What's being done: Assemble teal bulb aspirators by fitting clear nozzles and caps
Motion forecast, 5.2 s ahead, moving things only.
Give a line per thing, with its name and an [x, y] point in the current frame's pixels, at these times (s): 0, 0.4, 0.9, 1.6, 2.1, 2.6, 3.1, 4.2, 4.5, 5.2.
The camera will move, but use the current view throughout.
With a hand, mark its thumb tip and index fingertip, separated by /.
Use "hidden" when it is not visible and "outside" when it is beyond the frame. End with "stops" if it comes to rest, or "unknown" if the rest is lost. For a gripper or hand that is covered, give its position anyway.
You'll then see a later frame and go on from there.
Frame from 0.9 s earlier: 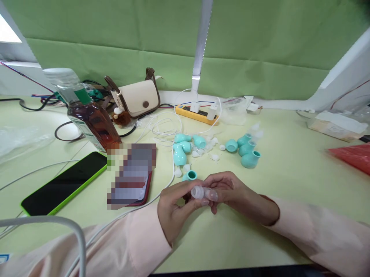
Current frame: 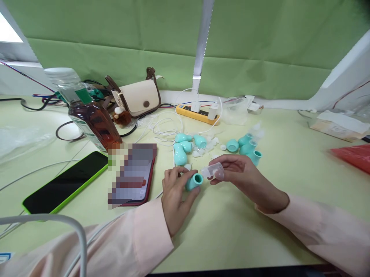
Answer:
teal rubber bulb: [194, 182] [193, 191] [194, 204] [193, 202] [194, 203] [195, 204] [200, 223] [190, 201] [189, 196] [188, 195]
clear plastic nozzle tube: [213, 172] [213, 179] [217, 200] [214, 198] [213, 199] [213, 200] [223, 225] [209, 192] [205, 187] [205, 184]
white pointed tip cap: [187, 167] [187, 167] [187, 167] [187, 167] [187, 167] [187, 167] [187, 167] [205, 173] [211, 175] [214, 176]
left hand: [196, 186]/[199, 173] [202, 193]/[203, 182] [213, 210]/[205, 204] [214, 208]/[204, 203] [214, 209]/[205, 205] [216, 210]/[207, 205] [220, 232]/[218, 219] [207, 200]/[207, 196] [205, 195]/[203, 193] [205, 193]/[201, 196]
right hand: [214, 175]/[210, 166] [217, 189]/[210, 175] [229, 214]/[215, 200] [223, 210]/[212, 201] [220, 209]/[210, 205] [219, 211]/[207, 204] [203, 178]/[192, 160] [215, 170]/[209, 162] [211, 168]/[211, 167] [218, 171]/[220, 168]

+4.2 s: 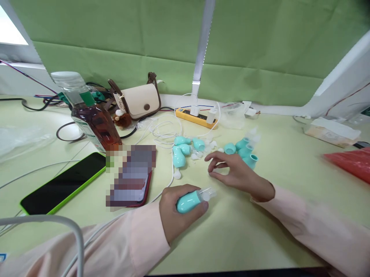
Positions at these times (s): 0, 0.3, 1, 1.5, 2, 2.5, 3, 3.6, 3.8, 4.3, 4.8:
teal rubber bulb: [188, 202] [187, 198] [186, 196] [185, 197] [188, 201] [187, 204] [184, 199] [186, 198] [186, 198] [201, 198] [285, 153]
clear plastic nozzle tube: [207, 194] [204, 188] [203, 186] [202, 186] [205, 195] [204, 197] [199, 190] [200, 189] [200, 190] [214, 185] [292, 137]
white pointed tip cap: [204, 175] [209, 177] [212, 178] [209, 180] [213, 190] [214, 190] [209, 181] [211, 182] [211, 183] [222, 175] [296, 127]
left hand: [205, 202]/[205, 198] [203, 196]/[201, 195] [203, 195]/[199, 198] [203, 195]/[200, 197] [207, 202]/[200, 208] [207, 205]/[205, 212] [203, 198]/[200, 203] [202, 198]/[200, 189] [203, 199]/[200, 191] [211, 207]/[207, 190] [200, 198]/[208, 194]
right hand: [213, 173]/[207, 164] [210, 171]/[209, 169] [216, 173]/[218, 170] [212, 179]/[212, 175] [223, 200]/[212, 193] [220, 200]/[213, 187] [205, 181]/[199, 178] [211, 186]/[205, 179] [210, 191]/[204, 183] [221, 174]/[220, 177] [298, 112]/[294, 127]

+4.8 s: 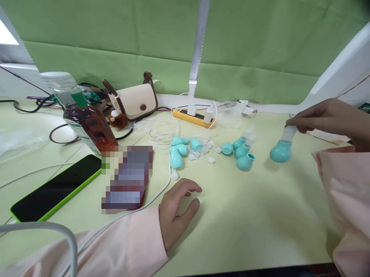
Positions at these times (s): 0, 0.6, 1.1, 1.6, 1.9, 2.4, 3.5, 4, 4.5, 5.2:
teal rubber bulb: [281, 152] [257, 149] stops
clear plastic nozzle tube: [287, 135] [267, 139] [265, 140] stops
white pointed tip cap: [291, 125] [273, 133] [270, 135] stops
teal rubber bulb: [227, 148] [227, 148] [227, 149] [208, 149] [192, 189] stops
clear plastic nozzle tube: hidden hidden hidden hidden hidden hidden hidden hidden [210, 158] [212, 212]
left hand: [197, 199]/[204, 195] [195, 202]/[205, 197] [194, 202]/[204, 198] [196, 193]/[199, 185] [191, 184]/[193, 178] [196, 194]/[195, 183] [191, 259]/[222, 262] unknown
right hand: [293, 110]/[290, 126] [270, 128]/[278, 131] [230, 151]/[223, 143] [219, 162]/[210, 156] [206, 209]/[205, 212] [214, 162]/[211, 160] [207, 160]/[202, 153] [208, 159]/[202, 153] [208, 160]/[202, 153] [216, 219]/[219, 215]

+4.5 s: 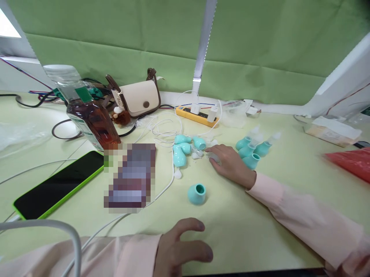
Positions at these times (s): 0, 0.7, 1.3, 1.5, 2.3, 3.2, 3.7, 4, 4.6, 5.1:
clear plastic nozzle tube: [213, 157] [217, 212] [207, 205] [201, 197] [204, 199] [202, 199] [202, 200] [201, 199] [198, 199] [199, 196]
left hand: outside [220, 223]/[213, 213] [213, 213]/[215, 206] [205, 202]/[206, 194] [209, 203]/[205, 201] [209, 201]/[201, 207] [209, 205]/[202, 209] [208, 203]/[198, 209] [203, 201]/[197, 205] [201, 198]/[204, 193]
right hand: [212, 159]/[205, 152] [221, 219]/[227, 216] [223, 181]/[221, 174] [218, 165]/[217, 162] [224, 204]/[218, 202] [216, 216]/[211, 215] [221, 221]/[214, 223] [227, 214]/[215, 213] [223, 225]/[208, 215] [227, 230]/[218, 216]

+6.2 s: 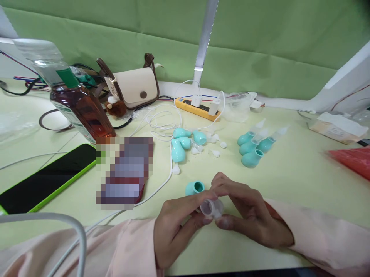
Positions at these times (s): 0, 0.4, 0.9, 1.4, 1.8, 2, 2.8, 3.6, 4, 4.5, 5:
teal rubber bulb: [195, 189] [195, 189] [195, 189] [195, 189] [195, 189] [195, 189] [197, 191] [192, 197] [195, 203] [194, 205] [199, 215]
clear plastic nozzle tube: [211, 208] [211, 207] [213, 208] [211, 206] [213, 209] [214, 213] [231, 184] [222, 182] [220, 194] [216, 202] [217, 208]
left hand: [210, 213]/[224, 200] [211, 212]/[222, 197] [212, 215]/[225, 205] [213, 211]/[223, 208] [214, 214]/[222, 207] [217, 222]/[223, 207] [203, 202]/[206, 184] [202, 200]/[200, 188] [210, 209]/[207, 195] [210, 212]/[208, 197] [213, 222]/[215, 201]
right hand: [219, 220]/[208, 204] [223, 220]/[211, 192] [222, 225]/[210, 197] [227, 231]/[215, 200] [224, 216]/[216, 211] [227, 232]/[216, 212] [222, 192]/[233, 185] [213, 187]/[207, 168] [223, 189]/[214, 188] [231, 197]/[216, 195] [224, 205]/[224, 210]

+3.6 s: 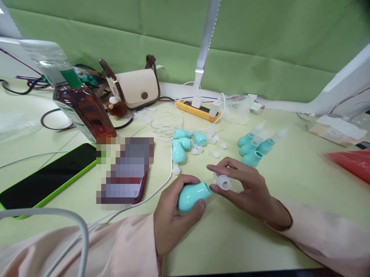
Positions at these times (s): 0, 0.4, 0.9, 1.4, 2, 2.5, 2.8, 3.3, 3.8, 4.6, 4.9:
teal rubber bulb: [193, 197] [195, 203] [194, 205] [199, 215] [187, 198] [187, 198] [188, 201] [187, 201] [189, 200] [199, 214] [198, 212]
clear plastic nozzle tube: [222, 182] [220, 195] [216, 202] [217, 209] [214, 190] [213, 195] [214, 197] [215, 200] [215, 197] hidden hidden
left hand: [202, 200]/[200, 188] [210, 210]/[207, 196] [209, 212]/[208, 197] [213, 222]/[215, 201] [206, 202]/[204, 188] [211, 207]/[202, 188] [215, 217]/[205, 194] [213, 214]/[204, 194] [205, 210]/[200, 194] [216, 223]/[221, 215] [214, 219]/[221, 213]
right hand: [213, 188]/[207, 169] [223, 190]/[214, 189] [231, 198]/[216, 195] [224, 206]/[223, 211] [216, 199]/[210, 192] [217, 202]/[210, 192] [220, 207]/[211, 199] [214, 211]/[210, 198] [213, 205]/[213, 197] [202, 194]/[187, 196] [196, 189]/[183, 195]

